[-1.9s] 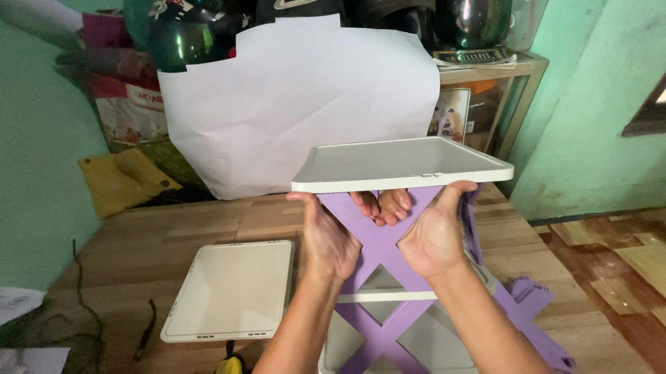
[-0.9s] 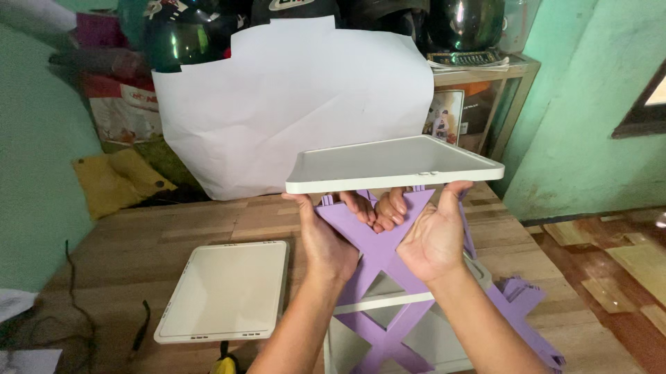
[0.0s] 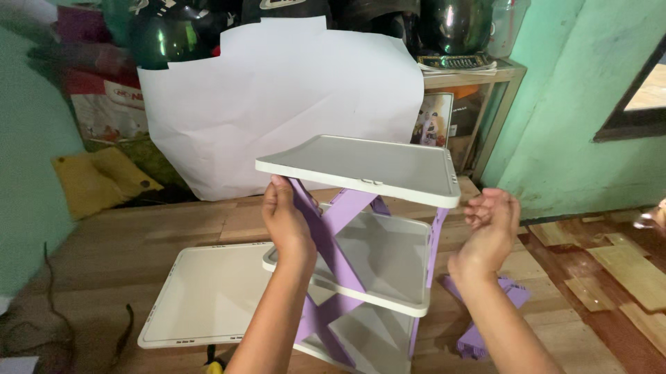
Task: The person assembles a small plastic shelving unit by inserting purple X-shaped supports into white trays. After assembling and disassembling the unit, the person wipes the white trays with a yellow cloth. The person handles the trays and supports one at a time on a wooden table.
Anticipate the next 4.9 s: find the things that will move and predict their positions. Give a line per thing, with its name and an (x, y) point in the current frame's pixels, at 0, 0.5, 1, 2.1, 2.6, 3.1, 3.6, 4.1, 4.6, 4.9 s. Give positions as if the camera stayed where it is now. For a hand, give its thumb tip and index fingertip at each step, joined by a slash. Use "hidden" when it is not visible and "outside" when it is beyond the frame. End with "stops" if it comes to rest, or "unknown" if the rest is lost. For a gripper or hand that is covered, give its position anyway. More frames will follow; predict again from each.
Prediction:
white and purple shelving unit: (359, 265) (349, 268) (351, 271) (372, 283) (373, 294) (371, 299) (374, 300) (379, 301) (369, 285) (352, 279)
white plastic tray: (364, 166) (351, 175) (349, 178) (369, 160) (368, 164) (368, 166) (369, 164) (367, 171) (360, 165) (345, 172)
purple X-shaped support: (349, 208) (307, 213) hidden hidden hidden hidden hidden hidden (427, 228) (409, 246)
purple X-shaped support: (435, 239) (418, 242) (410, 242) (380, 235) (374, 246) (373, 249) (378, 251) (381, 260) (358, 255) (317, 254)
left hand: (274, 175)/(296, 181) (249, 172)/(271, 183) (247, 184)/(257, 183) (307, 187)/(358, 188) (283, 191)/(352, 203) (282, 191)/(351, 205) (281, 192)/(352, 211) (302, 190)/(352, 215) (285, 174)/(326, 205) (255, 174)/(288, 205)
right hand: (507, 199)/(489, 197) (429, 214)/(421, 193) (409, 221)/(411, 192) (413, 184)/(398, 181) (465, 179)/(396, 199) (468, 178)/(402, 192) (473, 176)/(411, 219) (477, 187)/(408, 199) (461, 201)/(460, 190) (437, 208)/(438, 188)

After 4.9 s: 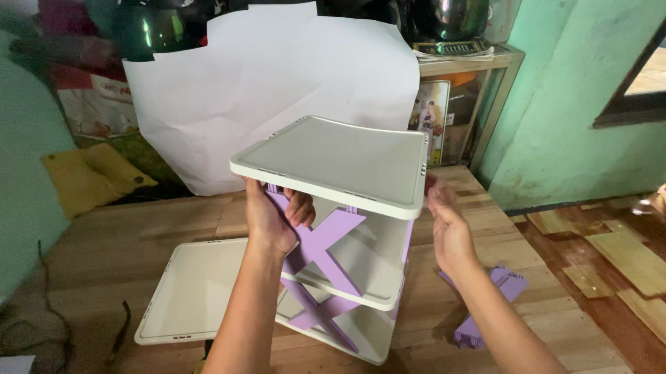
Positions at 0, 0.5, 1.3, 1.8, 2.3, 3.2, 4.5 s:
white and purple shelving unit: (349, 270) (341, 270) (344, 245) (349, 254) (366, 271) (367, 291) (354, 268)
white plastic tray: (341, 161) (337, 172) (356, 156) (350, 155) (357, 154) (353, 157) (317, 128)
purple X-shaped support: (407, 237) (410, 214) (388, 225) (376, 233) (383, 237) (385, 261) (388, 263)
purple X-shaped support: (312, 244) (294, 242) (288, 232) (285, 225) (284, 219) (279, 219) hidden
left hand: (248, 162)/(283, 195) (244, 173)/(273, 178) (276, 194)/(272, 190) (313, 214)/(330, 194) (303, 189)/(358, 197) (297, 183)/(365, 225) (297, 176)/(297, 172)
right hand: (435, 198)/(437, 178) (395, 224)/(406, 200) (363, 224)/(387, 210) (460, 200)/(399, 194) (475, 176)/(406, 187) (481, 181)/(430, 232) (415, 209)/(416, 235)

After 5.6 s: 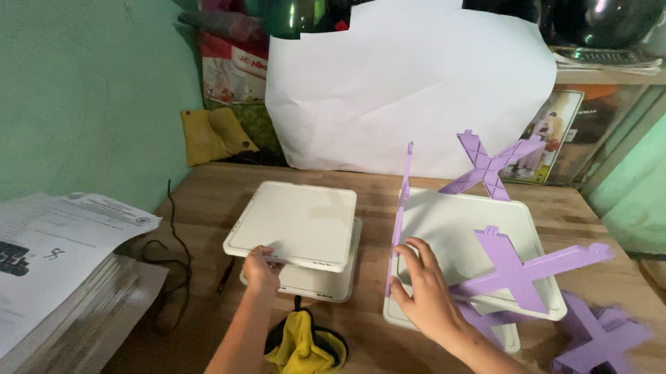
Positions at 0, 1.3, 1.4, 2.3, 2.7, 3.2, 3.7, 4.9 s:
white and purple shelving unit: (468, 249) (465, 232) (466, 230) (471, 256) (476, 315) (496, 310) (490, 308) (481, 311)
white plastic tray: (298, 222) (311, 245) stops
purple X-shaped support: (517, 274) (513, 247) (521, 249) (528, 287) (563, 298) (597, 289) (592, 292) (613, 265)
purple X-shaped support: (402, 208) (402, 192) (405, 187) (404, 197) (405, 221) (420, 219) (417, 221) (404, 227)
left hand: (266, 249)/(266, 251) (317, 225)/(309, 227) (360, 227)/(356, 224) (467, 293)/(460, 287) (484, 304)/(460, 293) (500, 305)/(469, 297) (501, 305)/(468, 299) (465, 361)/(464, 289)
right hand: (391, 278)/(396, 246) (410, 273)/(407, 253) (427, 276)/(427, 265) (521, 311)/(534, 296) (546, 334)/(560, 328) (550, 326)/(576, 314) (544, 326)/(574, 318) (569, 304)/(595, 287)

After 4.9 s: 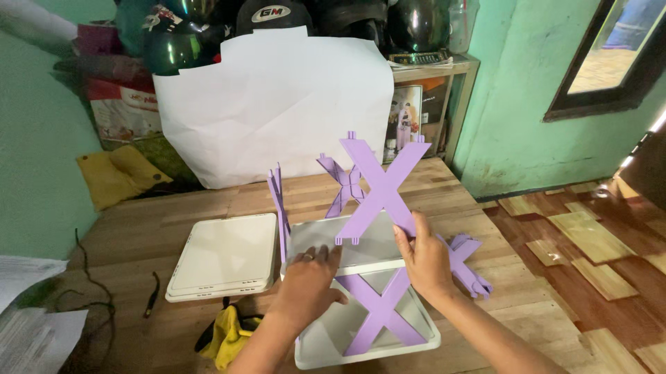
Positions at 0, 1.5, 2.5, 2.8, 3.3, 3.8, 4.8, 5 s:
white and purple shelving unit: (349, 255) (352, 236) (350, 237) (351, 235) (357, 232) (348, 232) (350, 240) (350, 240)
purple X-shaped support: (384, 190) (450, 253) (434, 263) stops
purple X-shaped support: (280, 208) (288, 205) (286, 208) (288, 208) (310, 227) (313, 239) (350, 206) (349, 204)
left hand: (345, 294)/(334, 243) (376, 291)/(382, 258) (336, 278)/(330, 249) (346, 281)/(325, 254) (323, 258)/(321, 261) (306, 269)/(299, 238) (337, 244)/(321, 235) (339, 238)/(322, 229)
right hand: (395, 229)/(410, 214) (466, 275)/(478, 266) (366, 284)/(361, 262) (374, 278)/(366, 258) (395, 258)/(393, 242) (375, 296)/(350, 275) (366, 242)/(382, 232) (365, 240)/(382, 231)

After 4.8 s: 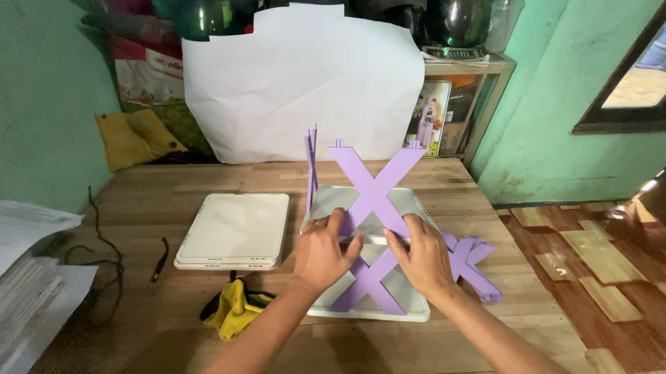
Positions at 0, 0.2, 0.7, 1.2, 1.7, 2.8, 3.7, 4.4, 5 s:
white and purple shelving unit: (369, 229) (369, 229) (371, 230) (373, 230) (377, 231) (378, 233) (388, 229) stops
purple X-shaped support: (374, 194) (372, 192) (375, 190) (375, 188) (381, 190) (381, 188) (395, 182) (402, 186) (402, 186)
left hand: (356, 232)/(340, 220) (358, 225)/(342, 214) (362, 221)/(343, 211) (364, 219)/(344, 214) (366, 227)/(347, 213) (372, 221)/(350, 220) (366, 217)/(356, 220) (368, 216)/(358, 221) (379, 225)/(360, 225)
right hand: (386, 233)/(403, 224) (384, 231)/(402, 223) (385, 228)/(403, 217) (384, 225)/(403, 216) (383, 218)/(403, 203) (384, 214)/(403, 199) (372, 223)/(378, 220) (374, 222)/(374, 227) (407, 226)/(426, 216)

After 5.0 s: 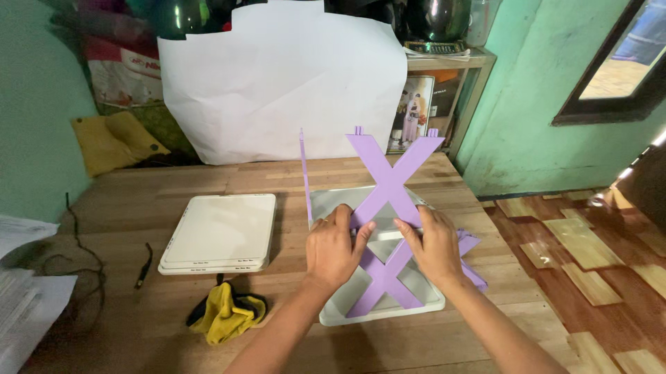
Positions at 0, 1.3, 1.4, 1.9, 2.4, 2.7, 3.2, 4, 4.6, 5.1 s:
white and purple shelving unit: (375, 229) (368, 239) (370, 241) (368, 235) (357, 221) (359, 221) (363, 221) (355, 220) (355, 220) (369, 212)
purple X-shaped support: (390, 184) (386, 236) (387, 239) (372, 239) (396, 188) (462, 198) (452, 254) stops
left hand: (368, 223)/(349, 223) (367, 260)/(346, 254) (367, 264)/(348, 257) (353, 264)/(337, 253) (357, 245)/(339, 229) (353, 243)/(342, 232) (355, 247)/(350, 242) (310, 240)/(289, 204) (363, 270)/(324, 240) (345, 257)/(335, 236)
right hand: (396, 223)/(414, 212) (391, 251)/(413, 240) (393, 255)/(413, 244) (376, 260)/(395, 256) (401, 221)/(412, 211) (470, 226)/(482, 219) (466, 275)/(480, 262) (374, 270)/(378, 247) (371, 273)/(377, 232) (383, 256)/(390, 235)

